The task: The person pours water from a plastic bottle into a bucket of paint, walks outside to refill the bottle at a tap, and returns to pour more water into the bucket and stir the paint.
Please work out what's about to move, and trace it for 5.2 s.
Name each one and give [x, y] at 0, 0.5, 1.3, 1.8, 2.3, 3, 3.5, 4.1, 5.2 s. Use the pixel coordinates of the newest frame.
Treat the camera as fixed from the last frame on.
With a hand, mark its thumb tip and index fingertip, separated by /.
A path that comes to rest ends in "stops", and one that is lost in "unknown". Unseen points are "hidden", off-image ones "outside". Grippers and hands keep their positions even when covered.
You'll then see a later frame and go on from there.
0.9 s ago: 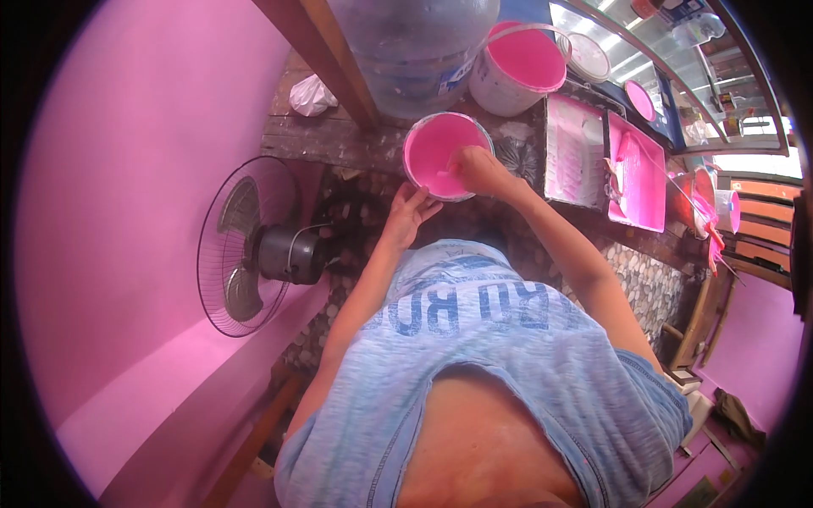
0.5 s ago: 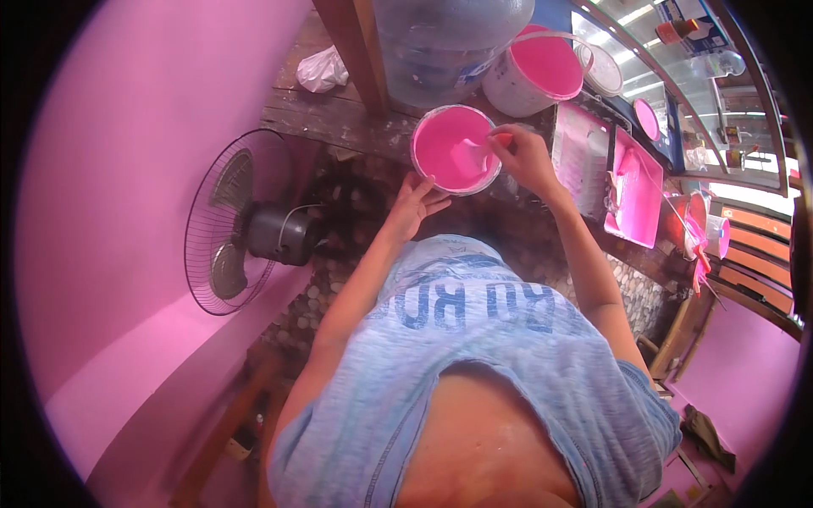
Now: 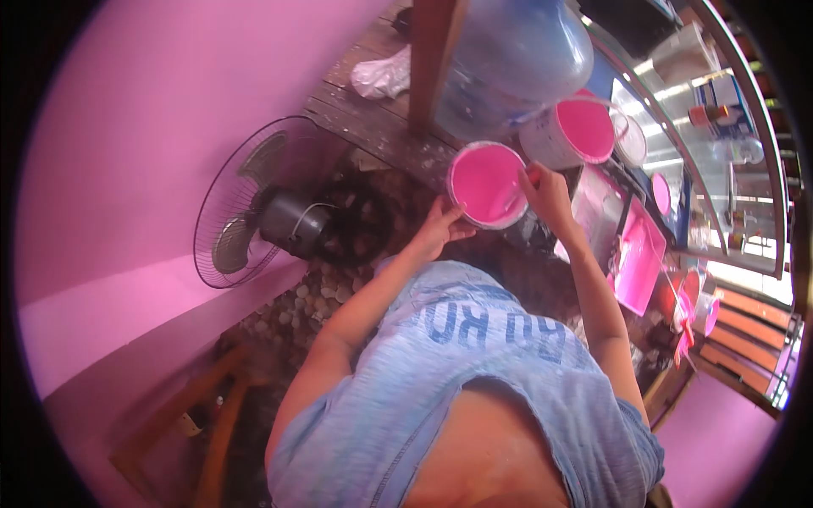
small white bucket of pink paint: [489, 185] [491, 186] [492, 186] [492, 187] [497, 190] [507, 220] [503, 280] [445, 314] [307, 368]
small paintbrush with red handle: [518, 193] [503, 200] [497, 215] [508, 196] [536, 176] [547, 254] [533, 253] [465, 336] [279, 374]
left hand: [460, 202]/[458, 201] [466, 203]/[462, 203] [465, 205]/[460, 200] [464, 208]/[459, 200] [470, 206]/[466, 197] [485, 244]/[476, 228] [485, 305]/[473, 298] [433, 336]/[422, 328] [322, 389]/[321, 383]
right hand: [519, 172]/[527, 179] [487, 176]/[494, 171] [511, 222]/[507, 214] [511, 187]/[515, 186] [534, 154]/[540, 160] [552, 253]/[544, 252] [527, 232]/[528, 235] [463, 335]/[457, 327] [265, 373]/[266, 370]

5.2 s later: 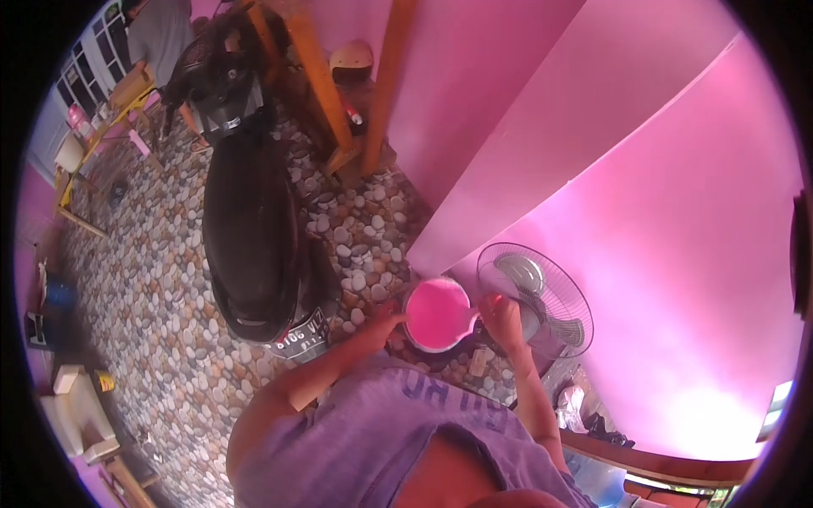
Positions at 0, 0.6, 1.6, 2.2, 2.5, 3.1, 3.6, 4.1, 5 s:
small white bucket of pink paint: [438, 315] [422, 213] [426, 114] [431, 99] [434, 102] [426, 105] [426, 98] [417, 118] [410, 79]
small paintbrush with red handle: [476, 312] [444, 226] [451, 104] [441, 76] [425, 97] [435, 83] [424, 72] [425, 93] [415, 64]
left hand: [411, 317]/[406, 310] [399, 217]/[397, 210] [406, 113]/[405, 114] [418, 91]/[420, 96] [418, 93]/[422, 97] [409, 97]/[412, 100] [408, 93]/[412, 97] [403, 110]/[409, 114] [390, 81]/[398, 80]
right hand: [483, 300]/[484, 302] [452, 231]/[449, 223] [449, 102]/[454, 104] [440, 75]/[441, 75] [423, 98]/[422, 98] [436, 80]/[438, 83] [424, 74]/[424, 73] [427, 94]/[429, 94] [416, 63]/[420, 63]

